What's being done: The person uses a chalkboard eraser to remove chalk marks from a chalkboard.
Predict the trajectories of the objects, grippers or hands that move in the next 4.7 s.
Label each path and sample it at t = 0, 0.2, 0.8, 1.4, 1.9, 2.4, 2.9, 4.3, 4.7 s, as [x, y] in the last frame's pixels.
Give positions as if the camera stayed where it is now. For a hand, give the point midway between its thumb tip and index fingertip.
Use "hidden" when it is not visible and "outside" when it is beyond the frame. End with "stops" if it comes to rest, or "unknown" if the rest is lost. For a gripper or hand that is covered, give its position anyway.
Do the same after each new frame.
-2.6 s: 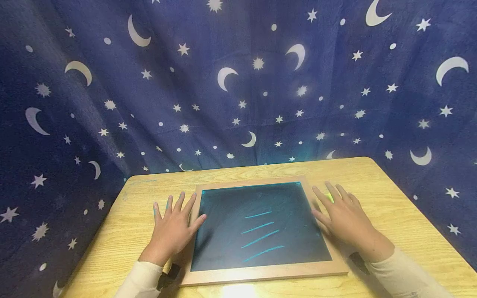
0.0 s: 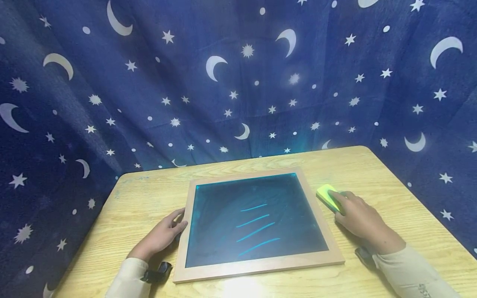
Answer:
yellow chalkboard eraser: [331, 199] [331, 198] [319, 200] [304, 213] [299, 221] [293, 230] [286, 231] [296, 225] [295, 229]
right hand: [338, 204] [337, 202] [325, 203] [311, 217] [306, 226] [300, 234] [295, 238] [303, 230] [302, 233]

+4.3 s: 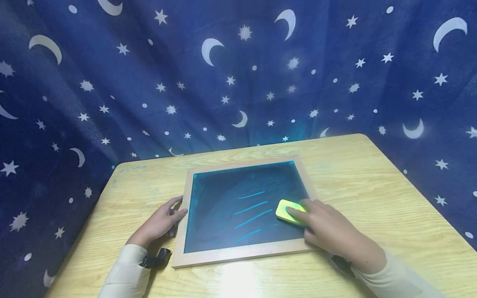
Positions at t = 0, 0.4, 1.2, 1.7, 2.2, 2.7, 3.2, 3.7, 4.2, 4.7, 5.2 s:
yellow chalkboard eraser: [293, 214] [292, 216] [290, 217] [278, 226] [280, 222] [294, 214] [285, 224] [287, 224] [293, 219] [287, 224] [276, 225]
right hand: [300, 219] [299, 222] [297, 223] [283, 231] [288, 227] [301, 221] [291, 229] [291, 230] [301, 226] [293, 230] [280, 232]

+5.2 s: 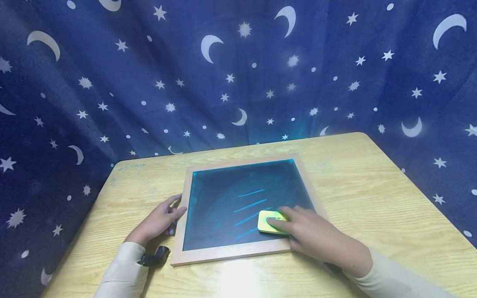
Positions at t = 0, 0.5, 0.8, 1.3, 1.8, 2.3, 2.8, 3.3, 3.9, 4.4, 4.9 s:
yellow chalkboard eraser: [275, 223] [258, 227] [249, 229] [243, 230] [243, 230] [265, 226] [284, 222] [266, 226] [246, 231] [254, 228] [267, 222]
right hand: [279, 230] [262, 233] [251, 237] [244, 238] [244, 237] [265, 236] [285, 231] [267, 234] [247, 239] [255, 237] [269, 230]

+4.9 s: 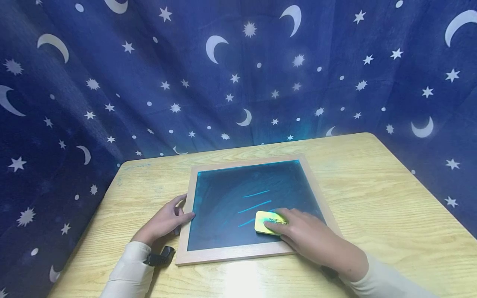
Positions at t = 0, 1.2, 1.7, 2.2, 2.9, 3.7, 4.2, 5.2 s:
yellow chalkboard eraser: [272, 223] [293, 203] [291, 204] [279, 214] [268, 226] [275, 218] [286, 208] [266, 216]
right hand: [274, 232] [294, 209] [292, 211] [280, 221] [269, 235] [277, 226] [288, 216] [267, 224]

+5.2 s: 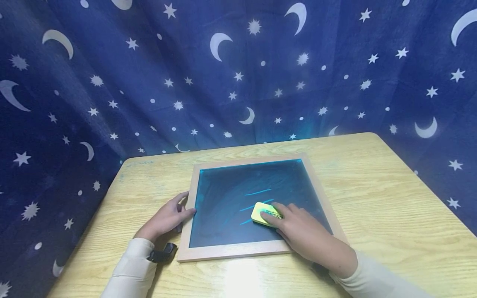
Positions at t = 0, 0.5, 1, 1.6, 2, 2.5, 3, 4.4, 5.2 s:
yellow chalkboard eraser: [268, 215] [255, 221] [252, 224] [256, 223] [265, 219] [272, 216] [263, 222] [266, 219] [280, 204]
right hand: [269, 223] [258, 230] [253, 232] [259, 230] [268, 226] [276, 222] [266, 229] [268, 227] [281, 211]

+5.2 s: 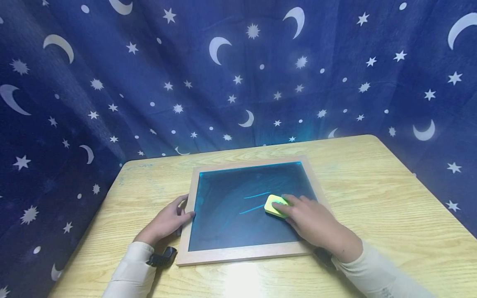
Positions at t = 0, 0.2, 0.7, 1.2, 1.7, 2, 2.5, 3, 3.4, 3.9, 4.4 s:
yellow chalkboard eraser: [279, 207] [281, 206] [280, 206] [271, 212] [261, 223] [261, 223] [261, 222] [269, 212] [273, 208] [273, 208] [260, 219]
right hand: [281, 213] [283, 211] [281, 210] [270, 218] [262, 230] [263, 231] [265, 229] [272, 219] [277, 215] [276, 215] [265, 227]

